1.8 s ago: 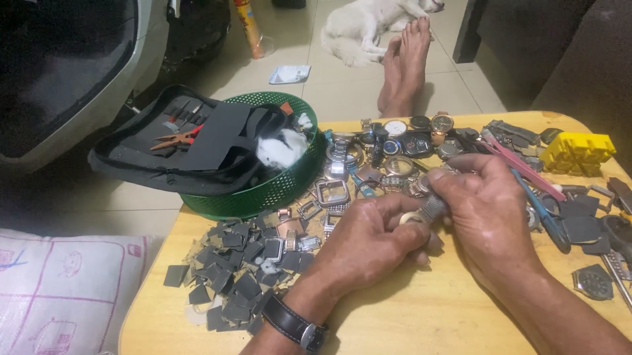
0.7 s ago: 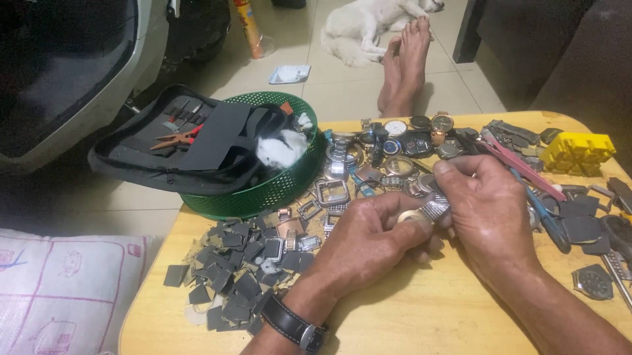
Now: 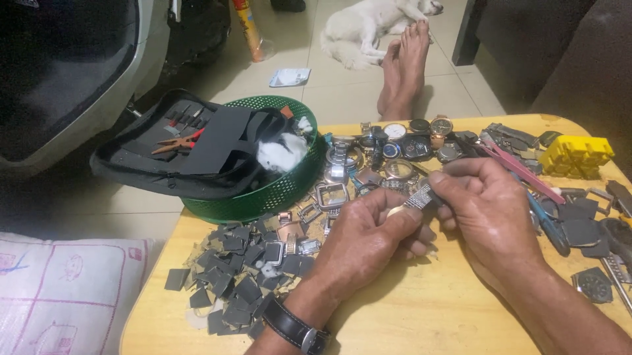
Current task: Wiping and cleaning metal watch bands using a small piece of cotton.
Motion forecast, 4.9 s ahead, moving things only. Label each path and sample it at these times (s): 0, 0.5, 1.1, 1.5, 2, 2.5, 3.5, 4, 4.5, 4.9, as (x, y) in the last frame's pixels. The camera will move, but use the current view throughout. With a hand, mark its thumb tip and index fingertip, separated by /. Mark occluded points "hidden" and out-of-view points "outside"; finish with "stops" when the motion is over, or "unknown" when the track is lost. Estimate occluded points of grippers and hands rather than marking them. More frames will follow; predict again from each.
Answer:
gold-cased watch with silver link band: (406, 208) (399, 206) (402, 208) (402, 209) (404, 208) (405, 208) (402, 209) (409, 211) (415, 215) (418, 218)
small dark sandpaper piece: (434, 195) (409, 198) (413, 203) (412, 201) (411, 199) (413, 195) hidden hidden hidden hidden
left hand: (416, 216)/(423, 215) (417, 210)/(422, 219) (412, 219)/(424, 188) (415, 220)/(419, 194) (417, 222)/(411, 187) (416, 220)/(410, 183) (415, 217)/(412, 213) (420, 222)/(417, 222) (424, 228)/(424, 225) (426, 230)/(425, 231)
right hand: (440, 182)/(446, 169) (420, 192)/(425, 183) (423, 191)/(421, 172) (421, 195)/(422, 175) (418, 194)/(412, 179) (420, 190)/(411, 179) (417, 197)/(415, 174) (426, 186)/(432, 169) (432, 185)/(440, 162) (444, 178)/(448, 162)

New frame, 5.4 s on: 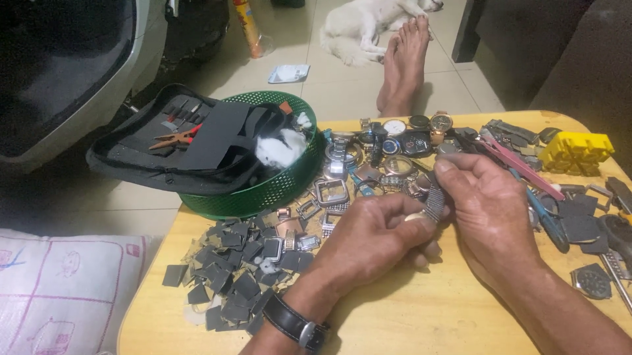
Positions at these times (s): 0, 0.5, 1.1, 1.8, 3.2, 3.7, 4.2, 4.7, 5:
gold-cased watch with silver link band: (422, 217) (404, 202) (414, 214) (424, 221) (416, 199) (424, 209) (416, 206) (427, 214) (431, 217)
left hand: (432, 229)/(432, 228) (411, 211)/(409, 192) (422, 228)/(417, 185) (424, 239)/(432, 217) (429, 204)/(442, 184) (436, 222)/(444, 194) (429, 217)/(419, 171) (432, 226)/(426, 179) (434, 231)/(430, 186)
right hand: (443, 173)/(440, 157) (443, 169)/(434, 174) (422, 187)/(421, 172) (444, 178)/(446, 165) (430, 178)/(432, 160) (429, 182)/(434, 177) (426, 192)/(430, 166) (441, 178)/(446, 161) (444, 178)/(449, 162)

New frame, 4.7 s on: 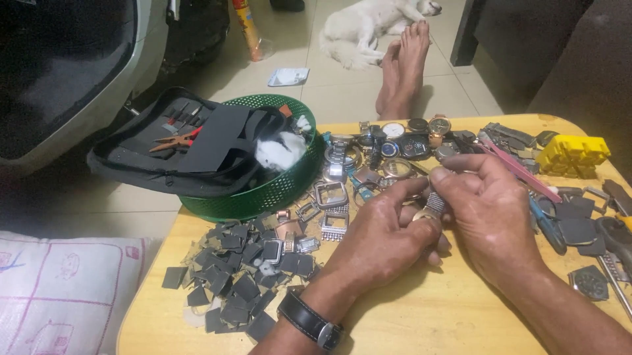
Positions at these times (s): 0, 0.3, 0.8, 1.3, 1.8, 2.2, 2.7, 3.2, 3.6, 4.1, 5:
gold-cased watch with silver link band: (428, 215) (431, 218) (436, 221) (423, 196) (411, 206) (410, 211) (418, 215) (420, 216) (417, 215) (424, 216) (421, 210)
small dark sandpaper piece: hidden hidden hidden (441, 191) (422, 195) hidden hidden hidden hidden hidden hidden
left hand: (432, 227)/(426, 180) (434, 231)/(431, 187) (435, 230)/(446, 217) (426, 209)/(427, 205) (429, 214)/(431, 198) (432, 224)/(430, 179) (439, 231)/(429, 185) (440, 231)/(419, 183) (438, 227)/(430, 190) (437, 234)/(427, 200) (434, 220)/(441, 215)
right hand: (441, 179)/(446, 163) (445, 179)/(449, 164) (456, 175)/(461, 160) (444, 182)/(433, 178) (432, 190)/(430, 171) (420, 194)/(433, 170) (431, 185)/(442, 165) (435, 182)/(442, 173) (429, 196)/(426, 175) (453, 179)/(454, 162) (449, 182)/(440, 167)

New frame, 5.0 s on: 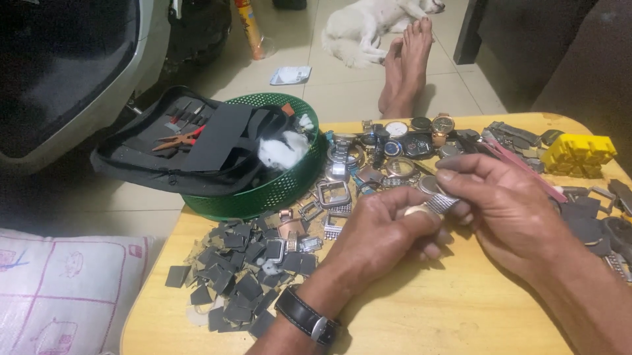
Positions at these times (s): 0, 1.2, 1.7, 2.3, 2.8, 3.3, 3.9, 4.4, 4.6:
gold-cased watch with silver link band: (423, 210) (413, 209) (408, 208) (409, 205) (410, 201) (404, 194) (391, 191) (390, 193) (384, 187)
small dark sandpaper piece: hidden hidden hidden (427, 191) (427, 191) (421, 189) (435, 199) (430, 200) (431, 203)
left hand: (436, 220)/(442, 215) (429, 213)/(437, 217) (430, 217)/(441, 212) (417, 211)/(427, 207) (423, 205)/(429, 205) (410, 198)/(418, 193) (406, 192)/(400, 176) (410, 197)/(395, 176) (400, 190)/(381, 166)
right hand: (451, 181)/(442, 166) (430, 188)/(446, 162) (423, 199)/(419, 199) (435, 184)/(440, 176) (437, 182)/(432, 178) (428, 179)/(429, 213) (443, 189)/(437, 196) stops

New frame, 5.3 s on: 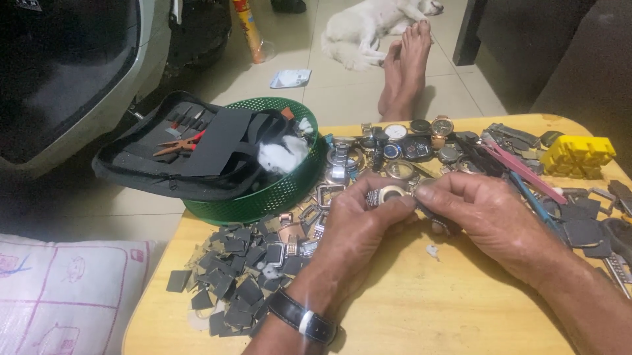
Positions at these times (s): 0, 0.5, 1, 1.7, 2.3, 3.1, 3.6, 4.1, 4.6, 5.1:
gold-cased watch with silver link band: (392, 195) (405, 193) (399, 189) (394, 186) (395, 187) (397, 190) (391, 187) (394, 186) (396, 192) (402, 191)
small dark sandpaper piece: (428, 209) (428, 212) (430, 214) (435, 199) (430, 207) (422, 211) (429, 209) (447, 191) (416, 187) hidden
left hand: (409, 202)/(402, 187) (409, 199)/(404, 179) (399, 192)/(392, 170) (391, 188)/(386, 172) (388, 186)/(386, 171) (405, 198)/(401, 170) (399, 194)/(385, 163) (399, 193)/(389, 166) (412, 203)/(396, 169) (405, 190)/(407, 191)
right hand: (429, 198)/(428, 212) (431, 200)/(425, 193) (432, 195)/(423, 192) (437, 187)/(431, 184) (437, 196)/(426, 181) (430, 201)/(425, 200) (429, 197)/(423, 187) (449, 176)/(450, 162) (423, 181)/(422, 184) (434, 194)/(421, 178)

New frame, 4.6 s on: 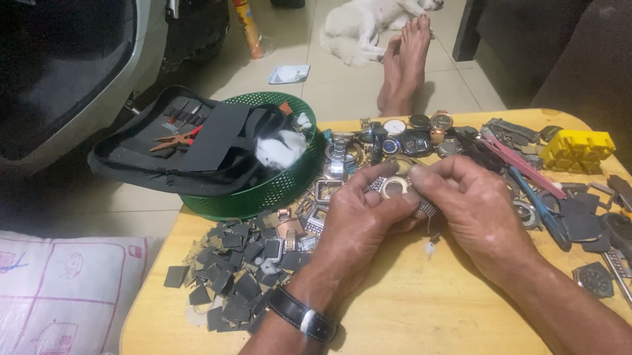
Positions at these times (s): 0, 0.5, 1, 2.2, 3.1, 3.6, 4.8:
gold-cased watch with silver link band: (395, 188) (401, 188) (401, 191) (409, 197) (413, 216) stops
left hand: (410, 199)/(395, 166) (404, 186)/(406, 187) (407, 193)/(409, 194) (413, 196)/(414, 192) (406, 220)/(387, 167) (408, 223)/(386, 162) (408, 222)/(401, 177)
right hand: (422, 177)/(421, 181) (433, 190)/(420, 174) (427, 191)/(419, 171) (426, 191)/(426, 178) (420, 198)/(417, 190) (425, 194)/(426, 183) (427, 195)/(434, 162)

